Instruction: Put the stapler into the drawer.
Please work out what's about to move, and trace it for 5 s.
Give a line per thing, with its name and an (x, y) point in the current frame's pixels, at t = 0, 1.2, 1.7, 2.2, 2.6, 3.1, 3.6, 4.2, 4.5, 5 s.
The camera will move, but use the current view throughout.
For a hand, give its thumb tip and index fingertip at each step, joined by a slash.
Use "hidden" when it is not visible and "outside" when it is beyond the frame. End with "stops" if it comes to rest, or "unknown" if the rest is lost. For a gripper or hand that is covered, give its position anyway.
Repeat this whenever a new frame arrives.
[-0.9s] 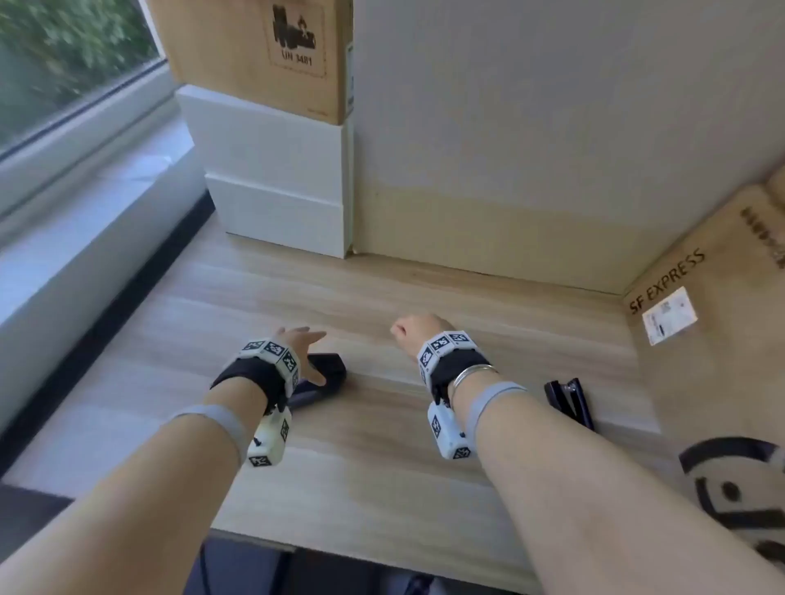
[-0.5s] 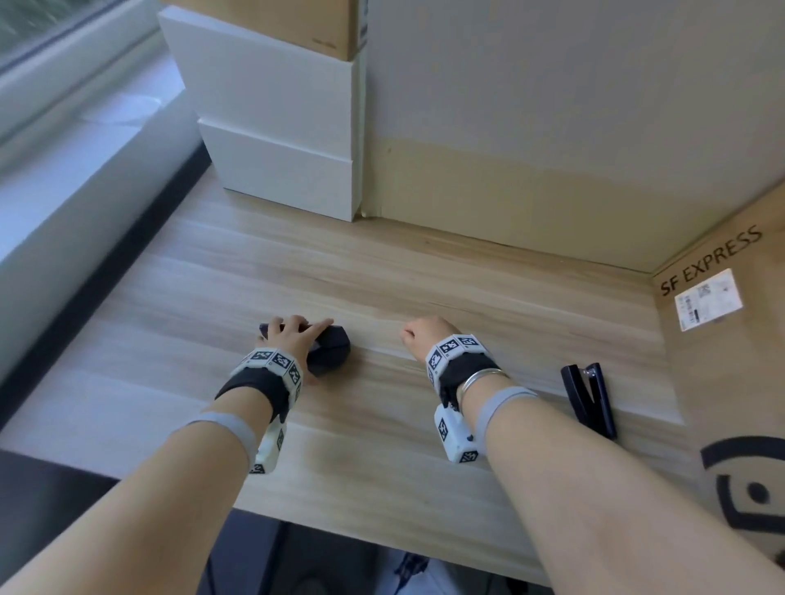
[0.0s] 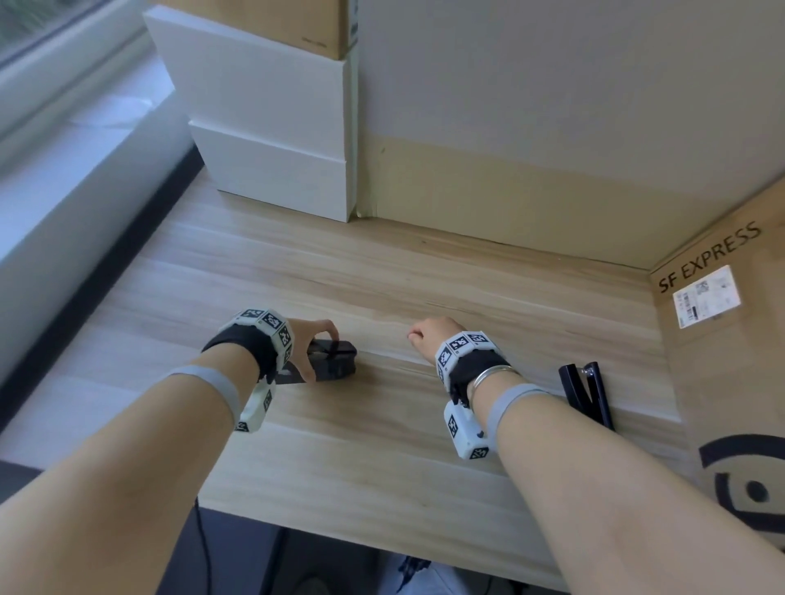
large dark gray stapler: (319, 362) (285, 356) (291, 336) (187, 409) outside outside (138, 563) (137, 566) (116, 594) (116, 594)
left hand: (310, 381)/(328, 342) (280, 356)/(305, 339) (290, 354)/(272, 293) (191, 424)/(168, 382) (18, 571)/outside outside (140, 587)/(127, 574) (139, 578)/(125, 554) (98, 533)/(111, 517) (243, 421)/(250, 410)
right hand: (416, 331)/(414, 340) (403, 347)/(401, 354) (402, 363)/(399, 368) (322, 401)/(319, 385) (235, 460)/(244, 412) (213, 462)/(234, 413) (206, 467)/(233, 415) (210, 466)/(236, 416) (214, 464)/(232, 415) (368, 394)/(376, 369)

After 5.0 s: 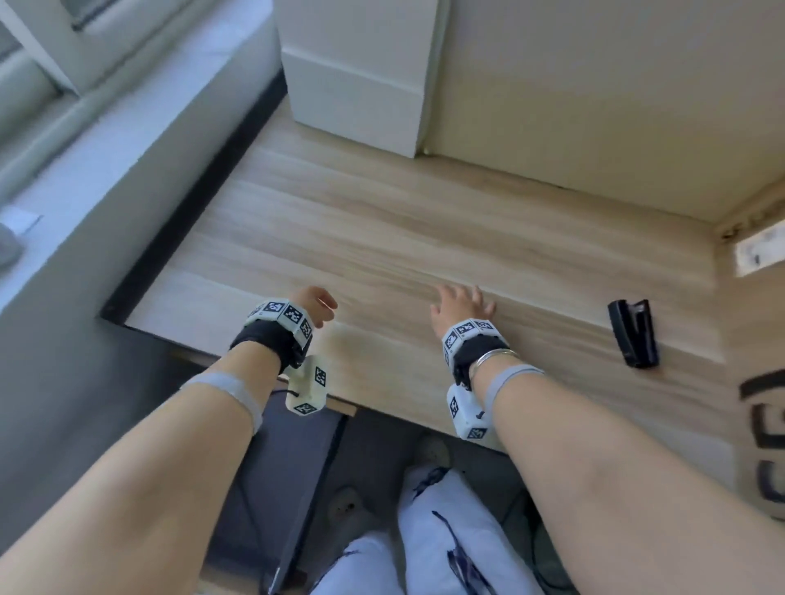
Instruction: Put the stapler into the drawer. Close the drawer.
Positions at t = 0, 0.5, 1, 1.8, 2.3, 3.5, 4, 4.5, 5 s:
slim black stapler: (634, 332) (632, 316) (610, 312) (373, 312) (239, 429) (271, 453) (256, 461) (256, 461) hidden
dark drawer with wooden front: (264, 491) (264, 491) (264, 491) (264, 491) (264, 491) (264, 491) (264, 491) (251, 452) (262, 413)
left hand: (328, 313)/(332, 308) (457, 293)/(460, 290) (464, 295)/(467, 292) (375, 311)/(358, 302) (253, 409)/(246, 398) (287, 464)/(271, 455) (169, 555)/(141, 568) (219, 526)/(197, 532) (262, 421)/(240, 433)
right hand: (435, 303)/(441, 285) (622, 336)/(642, 309) (608, 336)/(630, 320) (367, 342)/(385, 305) (360, 340)/(366, 308) stops

